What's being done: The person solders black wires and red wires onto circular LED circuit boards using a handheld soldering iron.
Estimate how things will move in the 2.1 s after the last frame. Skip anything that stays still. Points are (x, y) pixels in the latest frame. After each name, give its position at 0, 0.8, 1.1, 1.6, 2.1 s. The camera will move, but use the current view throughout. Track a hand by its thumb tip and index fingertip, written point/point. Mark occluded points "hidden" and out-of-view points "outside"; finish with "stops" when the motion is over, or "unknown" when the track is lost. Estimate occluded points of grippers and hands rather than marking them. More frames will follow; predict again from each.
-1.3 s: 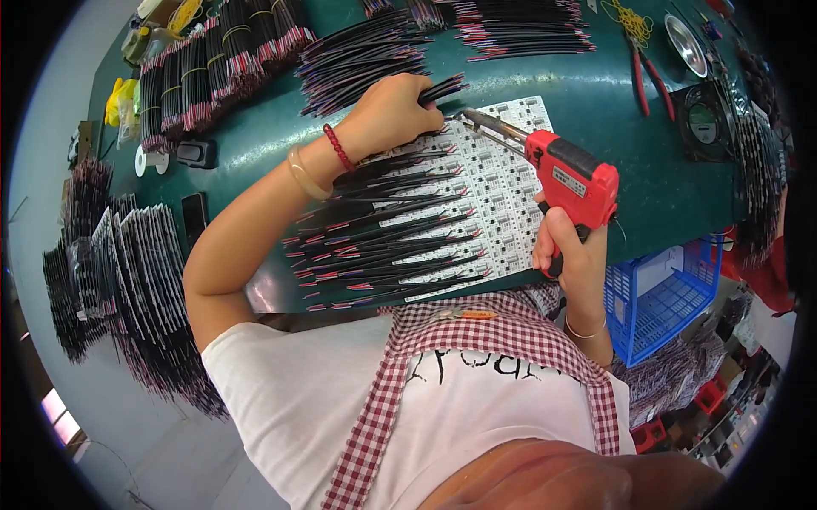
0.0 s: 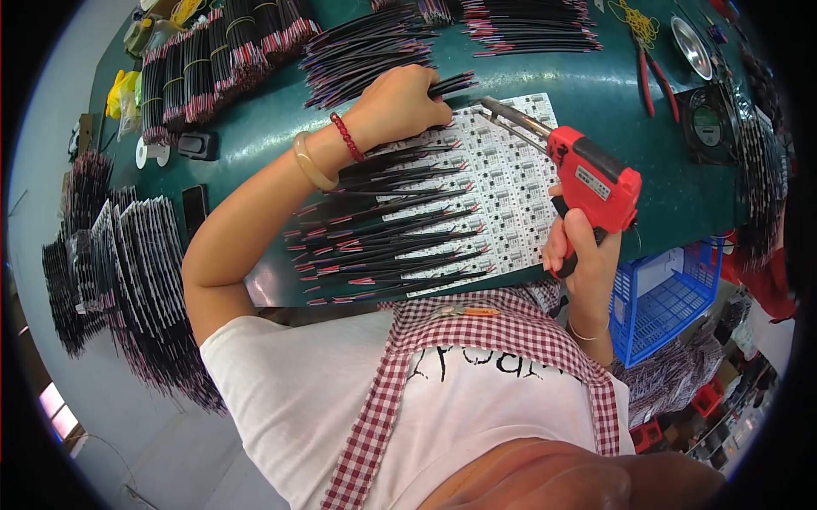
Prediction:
right hand: (568, 209)/(556, 194) (554, 214)/(547, 215) (568, 225)/(557, 205) (568, 221)/(554, 203) (560, 222)/(549, 206)

